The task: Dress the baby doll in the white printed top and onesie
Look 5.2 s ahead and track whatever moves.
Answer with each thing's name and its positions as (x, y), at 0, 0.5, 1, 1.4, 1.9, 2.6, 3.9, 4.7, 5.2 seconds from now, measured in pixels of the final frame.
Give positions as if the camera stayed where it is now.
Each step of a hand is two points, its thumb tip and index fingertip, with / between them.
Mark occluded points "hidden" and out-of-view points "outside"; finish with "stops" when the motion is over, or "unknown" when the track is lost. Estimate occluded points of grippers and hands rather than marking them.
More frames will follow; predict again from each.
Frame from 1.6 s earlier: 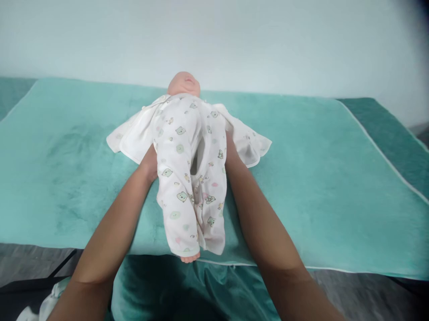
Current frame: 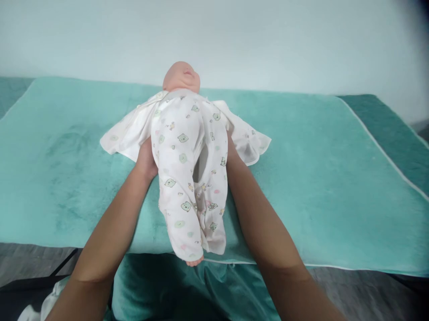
baby doll: (187, 125) (187, 126) (186, 126) (186, 127) (185, 139) stops
white printed baby top: (145, 120) (145, 120) (145, 120) (145, 120) (145, 120) (145, 120) (149, 133) (147, 146) (151, 147)
white printed onesie: (190, 168) (188, 166) (187, 163) (185, 162) (184, 169) (182, 177) (192, 186) stops
left hand: (163, 130)/(173, 127) (163, 132)/(171, 131) (159, 127)/(173, 126) (148, 121)/(170, 118) (157, 217)/(156, 194) (162, 246)/(165, 244) (167, 171)/(172, 162) (163, 186)/(163, 190) (138, 145)/(133, 137)

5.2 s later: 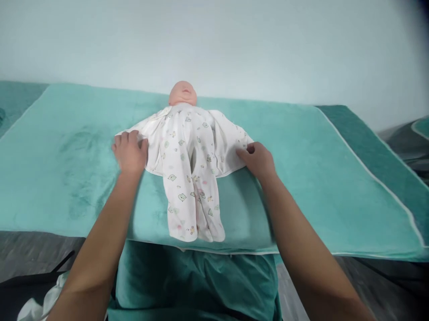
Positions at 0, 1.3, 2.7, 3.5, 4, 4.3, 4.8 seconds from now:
white printed baby top: (156, 143) (153, 141) (187, 144) stops
left hand: (143, 142)/(139, 135) (148, 144)/(146, 140) (185, 105)/(183, 108) (183, 96)/(183, 100) (184, 98)/(183, 99) (184, 96)/(183, 97) (184, 101)/(181, 96)
right hand: (238, 150)/(244, 150) (204, 171)/(203, 173) (192, 102)/(196, 110) (189, 97)/(186, 103) (187, 99)/(185, 104) (186, 96)/(185, 104) (183, 108)/(184, 103)

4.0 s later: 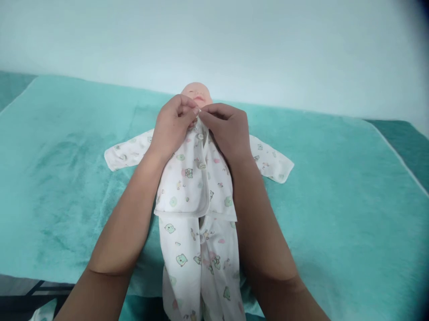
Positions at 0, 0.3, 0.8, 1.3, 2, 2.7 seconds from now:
left hand: (198, 110)/(196, 111) (198, 106)/(196, 108) (197, 114)/(194, 106) (196, 113)/(191, 104) (189, 120)/(196, 114) (202, 143)/(203, 145)
right hand: (202, 112)/(199, 119) (201, 109)/(199, 120) (195, 123)/(198, 118) (195, 125)/(200, 112) (205, 114)/(207, 115) (211, 149)/(211, 151)

